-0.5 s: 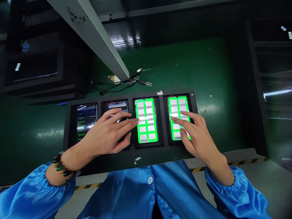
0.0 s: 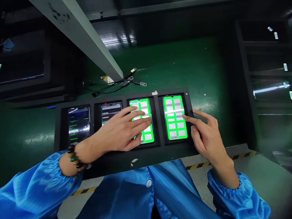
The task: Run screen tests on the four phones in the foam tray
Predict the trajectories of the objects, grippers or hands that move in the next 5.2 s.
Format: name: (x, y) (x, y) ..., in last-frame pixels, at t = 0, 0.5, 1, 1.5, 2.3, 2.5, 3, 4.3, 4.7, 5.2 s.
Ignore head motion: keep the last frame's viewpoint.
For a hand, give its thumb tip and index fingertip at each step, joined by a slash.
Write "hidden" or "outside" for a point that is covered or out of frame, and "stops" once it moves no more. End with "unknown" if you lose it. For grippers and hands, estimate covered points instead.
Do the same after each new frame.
blue-edged smartphone: (175, 117) (175, 117) (175, 117) (175, 117) (175, 117) (175, 117) (173, 113) (173, 110) stops
left hand: (142, 132)/(151, 124) (137, 138)/(151, 130) (127, 133)/(134, 121) (142, 130)/(152, 120) (143, 119)/(151, 112) (114, 118)/(124, 107) (61, 139)/(54, 125) (85, 145)/(92, 132) (95, 125)/(104, 112) (131, 125)/(137, 110)
right hand: (193, 128)/(183, 119) (189, 128)/(178, 118) (180, 122)/(169, 114) (193, 120)/(183, 112) (190, 113)/(181, 107) (191, 116)/(187, 104) (185, 113)/(181, 101) (151, 123)/(141, 115) (182, 115)/(173, 107) (188, 119)/(178, 111)

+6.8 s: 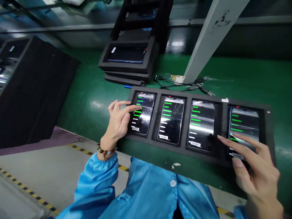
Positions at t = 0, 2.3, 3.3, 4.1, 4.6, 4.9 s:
blue-edged smartphone: (142, 113) (142, 113) (142, 113) (142, 113) (147, 111) (151, 112)
blue-edged smartphone: (244, 133) (244, 133) (244, 133) (241, 133) (258, 136) (247, 134)
left hand: (129, 113)/(139, 108) (136, 117)/(140, 106) (135, 112)/(136, 101) (142, 108)/(138, 98) (147, 113)/(144, 98) (155, 117)/(150, 100)
right hand: (231, 157)/(224, 142) (251, 146)/(241, 128) (234, 133)/(255, 117) (227, 132)/(256, 114) (249, 135)/(273, 117) (225, 130)/(251, 110)

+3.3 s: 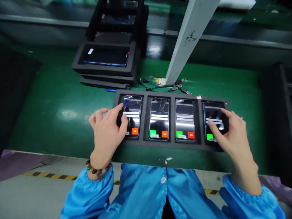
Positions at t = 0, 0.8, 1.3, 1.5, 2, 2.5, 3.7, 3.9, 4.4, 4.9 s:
blue-edged smartphone: (131, 116) (130, 117) (137, 114) (140, 115) (131, 118) stops
blue-edged smartphone: (185, 120) (185, 120) (185, 120) (185, 120) (184, 120) (195, 120) (191, 120) stops
blue-edged smartphone: (215, 122) (213, 122) (223, 123) (216, 122) (219, 122) stops
left hand: (124, 116)/(123, 105) (131, 112)/(125, 102) (137, 115)/(133, 102) (146, 119)/(140, 103) (137, 119)/(129, 105) (174, 133)/(169, 113) (126, 120)/(117, 108) (123, 120)/(111, 110) (125, 128)/(112, 112) (121, 121)/(123, 114)
right hand: (209, 123)/(220, 109) (204, 123)/(220, 107) (218, 123)/(230, 107) (202, 122)/(216, 105) (178, 121)/(183, 99) (189, 113)/(194, 92) (228, 147)/(217, 137) (210, 148)/(198, 135) (184, 142)/(171, 130) (236, 135)/(225, 125)

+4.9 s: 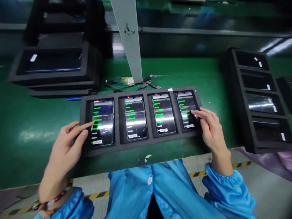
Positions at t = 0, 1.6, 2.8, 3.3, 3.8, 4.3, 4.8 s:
left hand: (87, 131)/(91, 124) (82, 127)/(81, 117) (91, 126)/(67, 111) (90, 120)/(71, 107) (90, 121)/(66, 108) (121, 116)/(113, 99) (120, 115)/(122, 104)
right hand: (202, 120)/(193, 112) (155, 134)/(142, 126) (190, 123)/(193, 106) (174, 117)/(174, 106) (178, 119)/(177, 111) (147, 125)/(143, 113) (141, 128)/(141, 118)

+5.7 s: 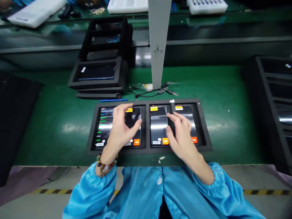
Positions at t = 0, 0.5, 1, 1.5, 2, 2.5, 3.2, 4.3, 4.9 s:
left hand: (139, 119)/(133, 106) (104, 124)/(92, 116) (118, 120)/(113, 113) (117, 119)/(113, 111) (117, 122)/(120, 118) (141, 119)/(147, 113) (166, 123)/(173, 115) (100, 134)/(110, 127) (107, 134)/(116, 123)
right hand: (172, 127)/(168, 116) (194, 123)/(192, 119) (224, 126)/(222, 116) (220, 122)/(215, 112) (218, 125)/(207, 119) (222, 134)/(211, 125) (199, 141)/(189, 133) (160, 139)/(150, 129) (176, 136)/(168, 125)

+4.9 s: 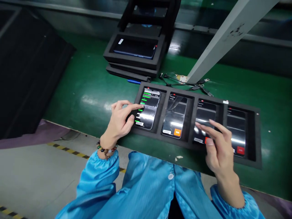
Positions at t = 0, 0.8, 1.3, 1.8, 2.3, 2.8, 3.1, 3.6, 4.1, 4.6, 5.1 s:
left hand: (133, 116)/(141, 107) (132, 113)/(139, 104) (143, 101)/(139, 90) (143, 106)/(137, 91) (137, 102)/(136, 92) (138, 102)/(136, 92) (139, 103)/(139, 95) (142, 108)/(145, 103) (142, 111)/(148, 108) (153, 124)/(163, 115) (171, 122)/(179, 113)
right hand: (208, 140)/(201, 125) (263, 143)/(262, 129) (262, 138)/(260, 129) (260, 137)/(260, 129) (265, 139)/(264, 130) (251, 150)/(242, 138) (223, 142)/(215, 130) (193, 135)/(184, 123) (202, 136)/(195, 121) (255, 154)/(244, 142) (251, 145)/(241, 132)

